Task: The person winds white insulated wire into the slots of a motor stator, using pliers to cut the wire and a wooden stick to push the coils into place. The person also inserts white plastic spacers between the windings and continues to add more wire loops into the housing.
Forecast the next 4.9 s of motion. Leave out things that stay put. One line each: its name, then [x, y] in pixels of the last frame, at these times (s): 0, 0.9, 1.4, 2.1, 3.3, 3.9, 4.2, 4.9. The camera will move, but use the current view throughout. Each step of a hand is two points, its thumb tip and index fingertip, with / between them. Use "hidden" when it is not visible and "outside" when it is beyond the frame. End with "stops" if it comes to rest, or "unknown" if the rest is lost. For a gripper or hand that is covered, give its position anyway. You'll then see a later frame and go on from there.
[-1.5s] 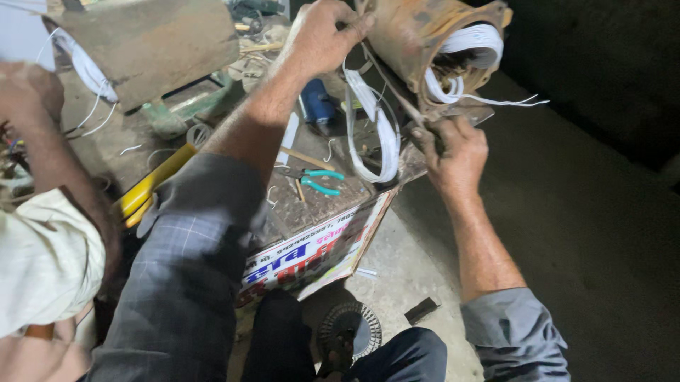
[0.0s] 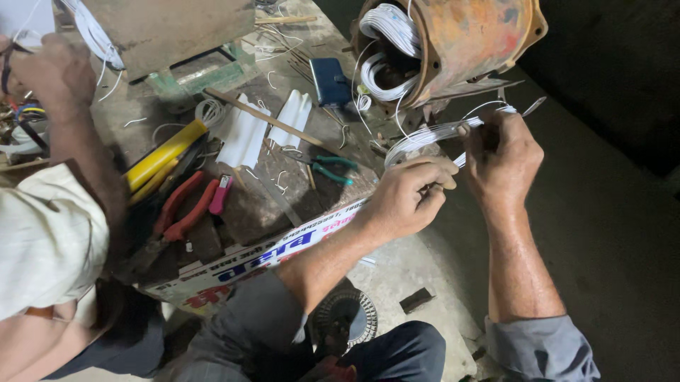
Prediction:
rusty motor stator housing: [452, 48] [452, 48] [482, 57] [477, 55] [477, 83] stops
large coil of white wire: [446, 136] [480, 154] stops
white folded plastic spacer: [290, 119] [290, 119] [290, 119] [290, 119] [290, 119] [290, 119] [306, 106] [363, 125]
left hand: [437, 189]/[445, 185] [417, 131]/[405, 87] [463, 89]/[454, 6] [462, 76]/[444, 23] [286, 137]/[281, 131] [293, 121]/[279, 107] [299, 111]/[288, 101] [321, 147]/[313, 133]
right hand: [465, 128]/[487, 124] [521, 126]/[532, 117] [471, 99]/[532, 47] [477, 83]/[524, 52] [460, 272]/[462, 271] [404, 330]/[407, 329] [388, 346]/[391, 342] [390, 281]/[417, 249]

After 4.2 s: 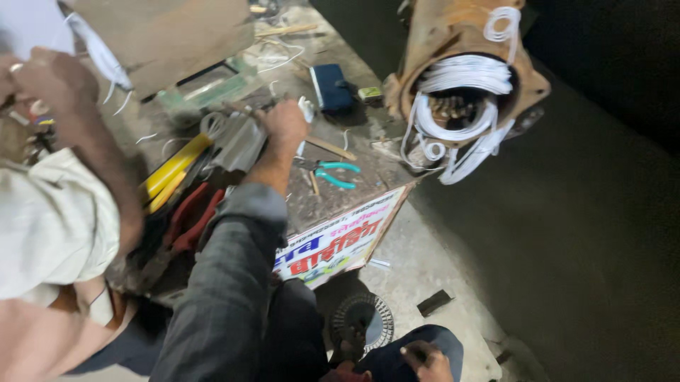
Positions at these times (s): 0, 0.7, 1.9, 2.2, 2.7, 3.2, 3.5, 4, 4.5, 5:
white folded plastic spacer: [305, 112] [337, 128] [450, 255] [458, 255] [488, 230] [500, 222] [471, 211] [470, 224] [469, 219] [486, 176]
left hand: [303, 118]/[292, 109] [319, 152]/[311, 139] [411, 140]/[423, 130] [409, 140]/[423, 129] [425, 183]/[449, 153] [429, 201]/[429, 177] [462, 221]/[477, 150] [444, 191]/[459, 161] [453, 176]/[459, 143] [474, 147]/[478, 136]
right hand: [402, 350]/[406, 346] [397, 283]/[424, 250] [417, 281]/[448, 247] [423, 280]/[455, 248] [452, 259]/[499, 218] [466, 250]/[506, 210] [447, 249]/[494, 202] [464, 258]/[506, 236] [492, 259]/[493, 250] [504, 235]/[496, 209]

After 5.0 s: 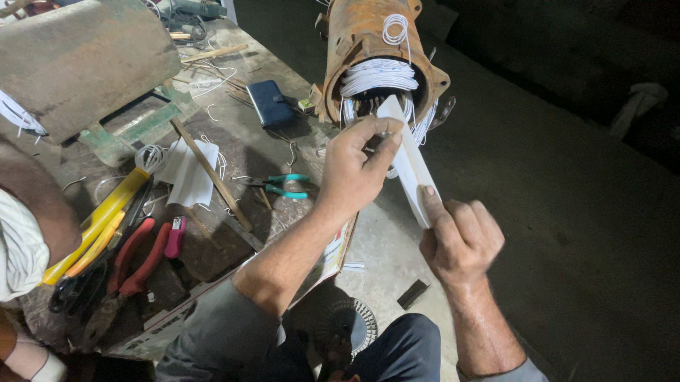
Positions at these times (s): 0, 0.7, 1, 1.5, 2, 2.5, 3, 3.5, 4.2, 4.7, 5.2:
white folded plastic spacer: [409, 161] [419, 148] [426, 146] [406, 113] [402, 98] stops
white folded plastic spacer: [191, 173] [191, 173] [191, 173] [191, 173] [191, 173] [191, 173] [199, 165] [169, 143] [357, 193] [347, 214] [337, 223]
left hand: [398, 138]/[400, 127] [399, 116]/[404, 113] [406, 107]/[411, 102] [390, 104]/[400, 100] [388, 143]/[382, 98] [330, 168]/[327, 154] [194, 181]/[175, 155] [160, 164]/[137, 144] [324, 239]/[323, 235] [332, 221]/[324, 187] [322, 175]/[315, 170]
right hand: [440, 212]/[426, 189] [451, 196]/[436, 164] [448, 186]/[443, 162] [400, 148]/[413, 114] [417, 124]/[466, 97] [432, 136]/[456, 115] [451, 246]/[458, 240] [414, 247]/[422, 242] [319, 231]/[356, 181] [339, 228]/[347, 192] [348, 234]/[349, 224]

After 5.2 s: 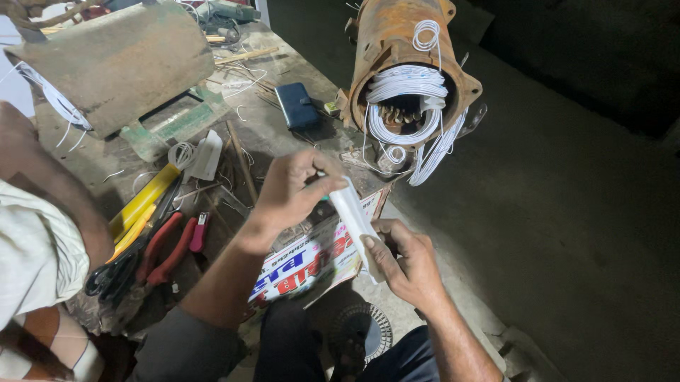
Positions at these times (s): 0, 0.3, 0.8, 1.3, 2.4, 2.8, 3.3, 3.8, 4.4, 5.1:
large coil of white wire: [439, 149] [439, 149] [439, 149] [439, 149] [438, 142] [450, 120] [493, 94] [513, 106] [508, 104] [559, 135]
white folded plastic spacer: [358, 228] [393, 178] [384, 158] [382, 132] [379, 108] stops
left hand: [346, 180]/[339, 174] [364, 171]/[376, 134] [367, 169]/[379, 115] [369, 171]/[371, 147] [366, 147]/[338, 125] [356, 203]/[343, 190] [351, 232]/[344, 223] [427, 248]/[420, 234] [496, 127]/[491, 36] [568, 109]/[581, 70]
right hand: [369, 240]/[370, 231] [396, 196]/[398, 179] [388, 160]/[388, 140] [410, 130]/[409, 117] [427, 176]/[430, 161] [419, 165]/[411, 163] [438, 168]/[441, 163] [445, 176]/[450, 167] [425, 190]/[430, 178] [428, 237]/[462, 217]

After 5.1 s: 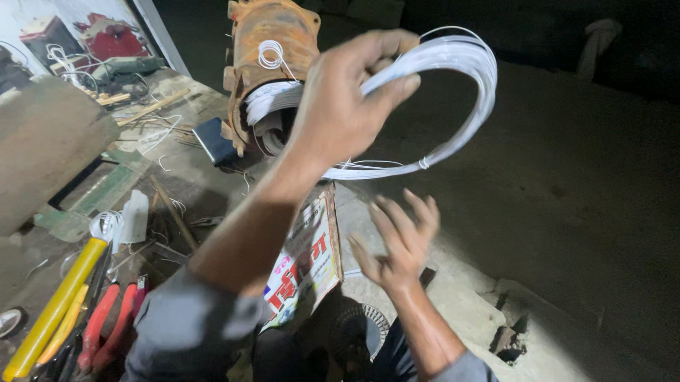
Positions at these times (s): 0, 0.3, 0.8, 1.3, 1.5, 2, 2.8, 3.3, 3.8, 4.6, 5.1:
large coil of white wire: [409, 108] [422, 211] [414, 269] [458, 259] [437, 258] [444, 268] [482, 198] [466, 188] [451, 179] [344, 183] [372, 185]
left hand: [411, 83]/[408, 48] [410, 176]/[418, 145] [452, 245]/[476, 228] [350, 324]/[360, 255] [348, 356]/[341, 303] [351, 332]/[353, 286] [299, 173]/[265, 149] [307, 248]/[307, 222] [275, 226]/[260, 213] [329, 138]/[327, 115] [254, 93]/[259, 96]
right hand: [355, 229]/[376, 201] [458, 258]/[544, 211] [413, 301]/[460, 268] [543, 242]/[524, 232] [549, 251]/[525, 236] [561, 287]/[533, 259] [546, 189]/[522, 178] unknown

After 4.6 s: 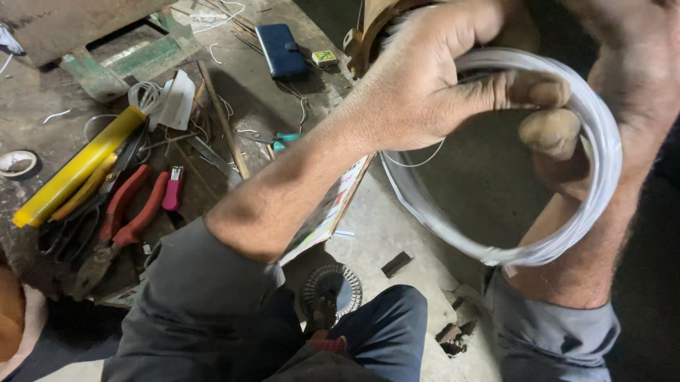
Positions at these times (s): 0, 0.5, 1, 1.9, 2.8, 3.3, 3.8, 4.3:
large coil of white wire: [501, 157] [528, 171] [472, 42] [460, 14] [464, 28] [466, 37] [416, 40] [387, 28]
left hand: [538, 101]/[530, 72] [456, 9]/[448, 16] outside outside unknown
right hand: [555, 137]/[570, 10] [530, 192]/[539, 129] [459, 136]/[482, 105] [366, 132]/[398, 84] [401, 161]/[429, 129] [384, 134]/[376, 97] [457, 178]/[455, 172] [482, 140]/[493, 104]

